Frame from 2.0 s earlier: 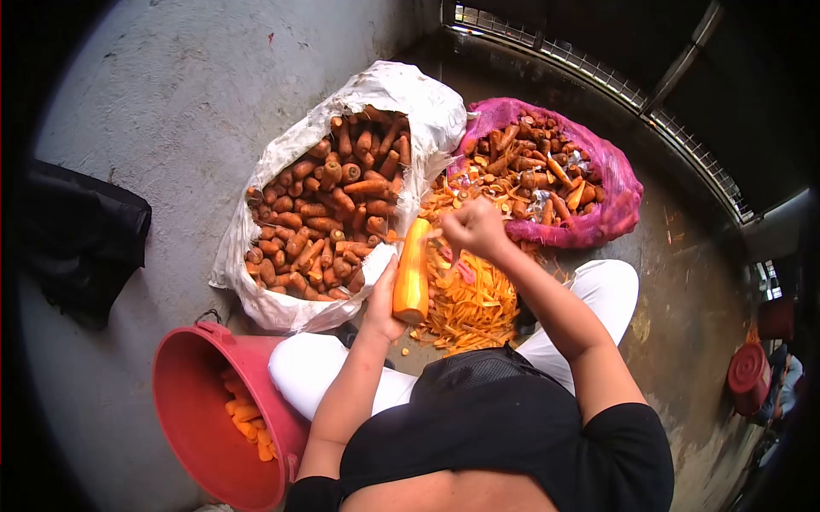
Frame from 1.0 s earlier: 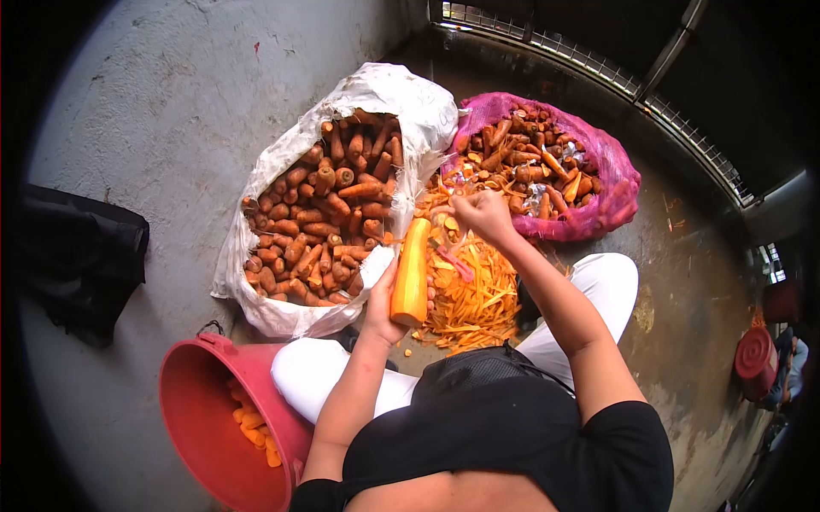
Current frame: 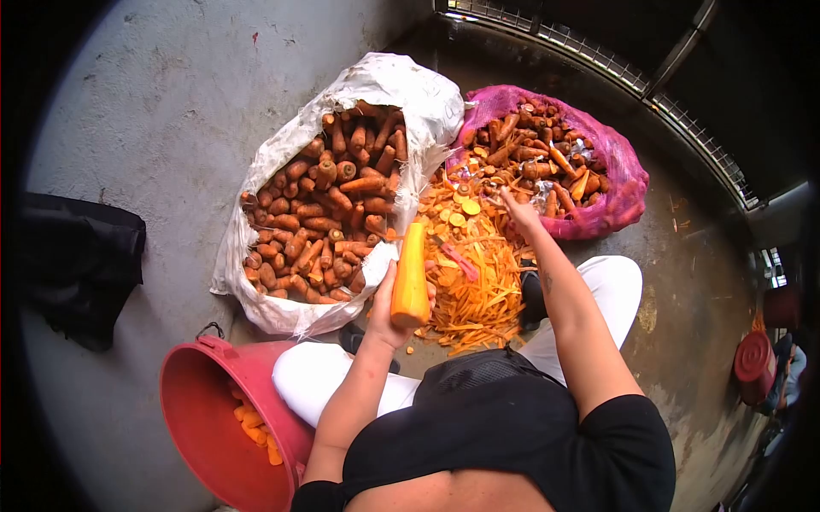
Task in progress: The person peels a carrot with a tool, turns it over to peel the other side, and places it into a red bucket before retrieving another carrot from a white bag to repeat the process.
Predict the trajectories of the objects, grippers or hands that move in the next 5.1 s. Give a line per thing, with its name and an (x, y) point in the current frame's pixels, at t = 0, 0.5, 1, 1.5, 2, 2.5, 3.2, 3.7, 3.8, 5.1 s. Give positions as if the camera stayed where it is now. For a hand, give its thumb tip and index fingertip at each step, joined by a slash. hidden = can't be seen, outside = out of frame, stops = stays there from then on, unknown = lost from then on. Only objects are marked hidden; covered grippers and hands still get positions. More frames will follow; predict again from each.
large peeled carrot: (410, 275) (390, 258) (390, 250) (409, 249) (426, 265) (416, 262) (390, 250) (392, 241) (394, 243) (383, 249)
white loop-handled peeler: (502, 201) (459, 256) (455, 256) (453, 238) (461, 224) (471, 206) (473, 273) (454, 282) (456, 276) (455, 263)
pink-handled knife: (459, 261) (459, 261) (453, 259) (445, 243) (451, 216) (458, 190) (454, 252) (430, 257) (435, 254) (436, 247)
left hand: (391, 261)/(429, 266) (390, 249)/(395, 247) (400, 246)/(394, 242) (430, 255)/(412, 237) (399, 299)/(434, 244) (414, 273)/(413, 245) (397, 254)/(393, 230) (400, 241)/(390, 222) (396, 247)/(390, 225) (382, 257)/(384, 231)
right hand: (500, 190)/(501, 209) (464, 259)/(474, 252) (460, 262)/(468, 259) (453, 226)/(433, 235) (456, 219)/(445, 232) (451, 212)/(451, 216) (458, 269)/(453, 276) (444, 276)/(440, 266) (442, 272)/(444, 273) (446, 272)/(442, 277)

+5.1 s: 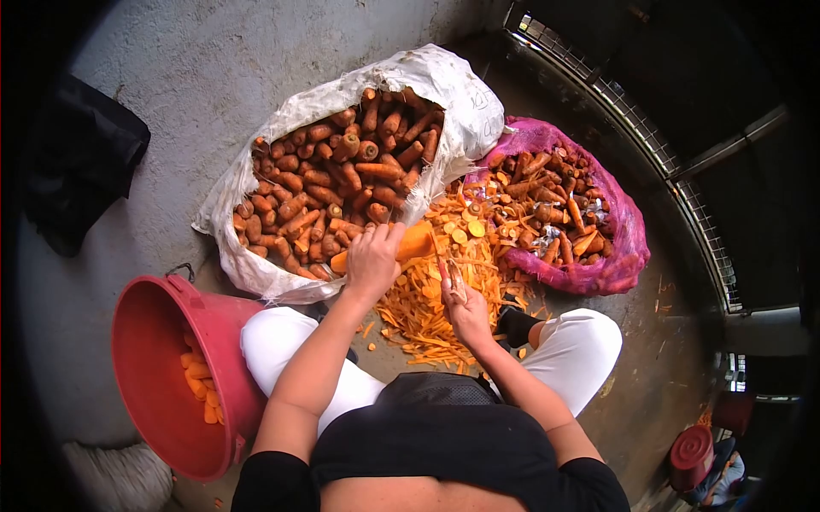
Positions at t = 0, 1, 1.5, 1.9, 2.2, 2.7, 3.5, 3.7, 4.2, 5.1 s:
large peeled carrot: (389, 248) (384, 249) (387, 254) (385, 255) (384, 256) (386, 262) (393, 265) (400, 265) (402, 270) (415, 261)
white loop-handled peeler: (456, 285) (451, 282) (451, 283) (449, 283) (448, 282) (448, 285) (450, 285) (452, 287) (455, 289) (480, 270)
pink-handled knife: (441, 262) (439, 263) (439, 264) (437, 264) (436, 264) (434, 267) (438, 270) (441, 273) (441, 273) (466, 256)
left hand: (386, 255)/(398, 230) (387, 256)/(398, 233) (390, 263)/(398, 238) (390, 263)/(397, 238) (392, 259)/(399, 237) (388, 272)/(393, 248) (394, 277)/(399, 246) (400, 280)/(404, 252) (407, 294)/(410, 275) (415, 291)/(424, 263)
right hand: (445, 291)/(439, 295) (442, 278)/(445, 304) (442, 278)/(444, 304) (438, 282)/(441, 303) (437, 283)/(440, 304) (440, 296)/(438, 303) (442, 293)/(441, 302) (446, 295)/(446, 302) (447, 296)/(449, 298) (471, 269)/(467, 284)

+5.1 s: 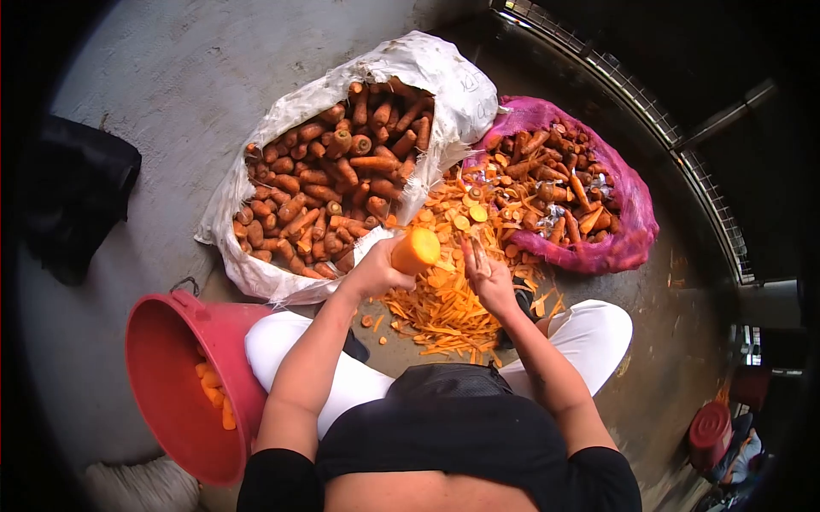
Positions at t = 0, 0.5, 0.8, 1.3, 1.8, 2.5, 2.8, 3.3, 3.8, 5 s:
large peeled carrot: (410, 255) (411, 256) (409, 255) (406, 258) (403, 266) (398, 281) (401, 280) (405, 275) (409, 278) (371, 243)
white loop-handled peeler: (479, 259) (463, 302) (460, 298) (463, 282) (463, 284) (492, 260) (472, 285) (461, 292) (458, 282) (478, 249)
pink-handled knife: (464, 244) (441, 276) (440, 272) (441, 262) (440, 266) (484, 253) (448, 266) (435, 272) (442, 268) (465, 250)
left hand: (413, 286)/(420, 256) (419, 275)/(418, 246) (418, 275)/(420, 244) (419, 277)/(417, 242) (414, 290)/(421, 267) (400, 309)/(417, 287) (407, 302)/(419, 284) (412, 301)/(428, 277) (413, 302)/(425, 281) (363, 224)/(381, 229)
right hand: (470, 257)/(468, 273) (451, 296)/(458, 291) (449, 292)/(448, 279) (452, 284)/(451, 275) (452, 283)/(453, 277) (484, 261)/(483, 266) (459, 285)/(457, 275) (453, 293)/(455, 281) (450, 283)/(454, 277) (466, 246)/(464, 253)

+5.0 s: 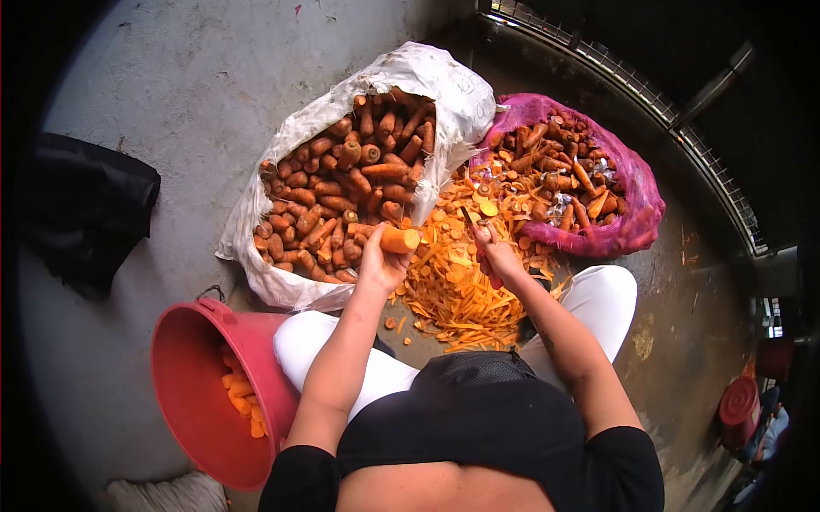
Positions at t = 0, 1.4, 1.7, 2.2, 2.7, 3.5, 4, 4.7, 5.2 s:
large peeled carrot: (388, 238) (212, 285) (179, 356) hidden hidden hidden hidden hidden hidden
smaller tapered carrot: hidden hidden hidden hidden hidden hidden (367, 237) (384, 243) (406, 271)
white loop-handled peeler: (489, 237) (479, 231) (472, 233) (472, 226) (465, 232) (489, 246) (485, 244) (473, 255) (479, 296)
pink-handled knife: (478, 238) (467, 224) (455, 228) (453, 228) (449, 227) (474, 239) (471, 238) (456, 242) (455, 275)
left hand: (380, 220)/(397, 224) (185, 280)/(199, 263) (166, 363)/(169, 348) (228, 244)/(234, 236) (357, 226)/(355, 224) (371, 246)/(366, 223) (362, 235)/(357, 229) (396, 248)/(379, 238) (416, 283)/(397, 273)
right hand: (478, 234)/(477, 242) (471, 223)/(467, 250) (461, 225)/(459, 250) (459, 224)/(466, 250) (454, 231)/(469, 251) (483, 252)/(491, 260) (478, 250)/(486, 257) (460, 252)/(454, 249) (468, 296)/(465, 288)

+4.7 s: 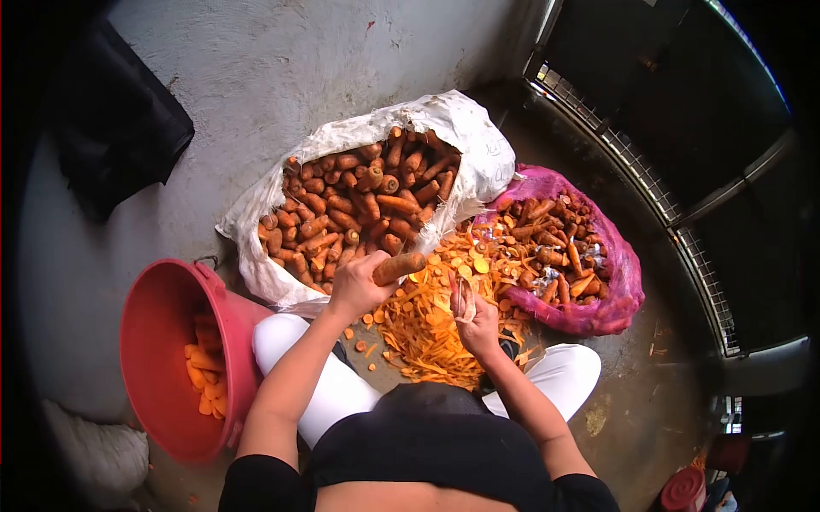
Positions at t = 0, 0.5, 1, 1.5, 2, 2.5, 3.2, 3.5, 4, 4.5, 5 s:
smaller tapered carrot: (392, 270) (406, 300) (407, 300) (419, 302) (413, 286) (405, 305) (424, 330) (424, 338) (427, 340) (428, 348) (428, 338)
white loop-handled peeler: (465, 302) (463, 337) (465, 330) (474, 326) (475, 314) (485, 299) (456, 340) (440, 357) (433, 362) (435, 344) (491, 266)
pink-handled knife: (455, 287) (459, 336) (466, 343) (474, 350) (474, 313) (471, 323) stops
left hand: (401, 278)/(389, 265) (412, 312)/(398, 299) (406, 313)/(396, 300) (418, 316)/(401, 303) (424, 272)/(422, 286) (399, 286)/(420, 298) (416, 314)/(436, 316) (420, 322)/(439, 324) stops
right hand: (455, 296)/(449, 293) (455, 334)/(452, 328) (456, 332)/(454, 335) (466, 334)/(468, 338) (474, 318)/(474, 332) (479, 302)/(485, 302) (469, 311)/(471, 330) (449, 324)/(459, 339) (442, 328)/(455, 343) (444, 317)/(453, 328) (499, 241)/(504, 260)

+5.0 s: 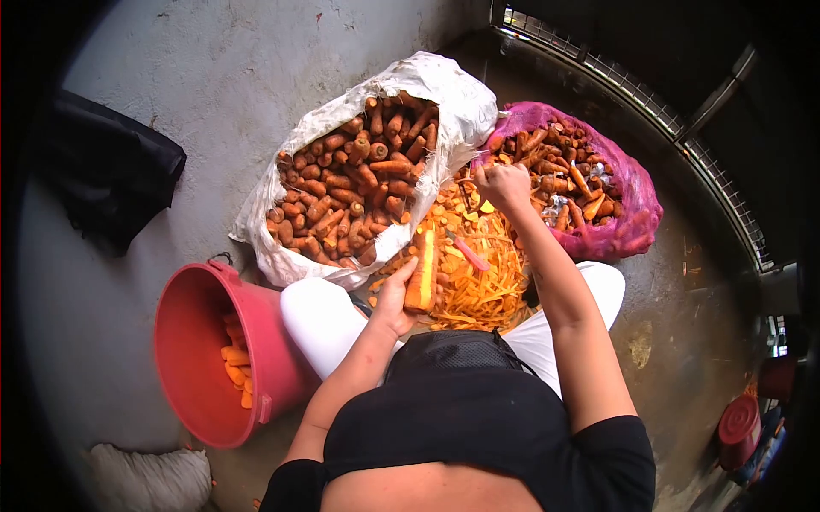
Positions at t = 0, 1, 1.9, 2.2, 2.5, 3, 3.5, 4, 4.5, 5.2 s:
smaller tapered carrot: (423, 269) (427, 277) (424, 275) (424, 279) (426, 285) (418, 266) (419, 275) (425, 282) (419, 264) (423, 282)
white loop-handled peeler: (478, 192) (452, 219) (433, 287) (433, 294) (445, 247) (453, 226) (430, 290) (444, 245) (454, 242) (439, 257)
right hand: (477, 165)/(491, 184) (455, 197)/(471, 214) (436, 250)/(458, 263) (432, 250)/(457, 264) (447, 211)/(456, 223) (464, 197)/(468, 214) (432, 252)/(453, 265) (454, 209)/(461, 227) (469, 210)/(471, 230) (449, 222)/(458, 239)

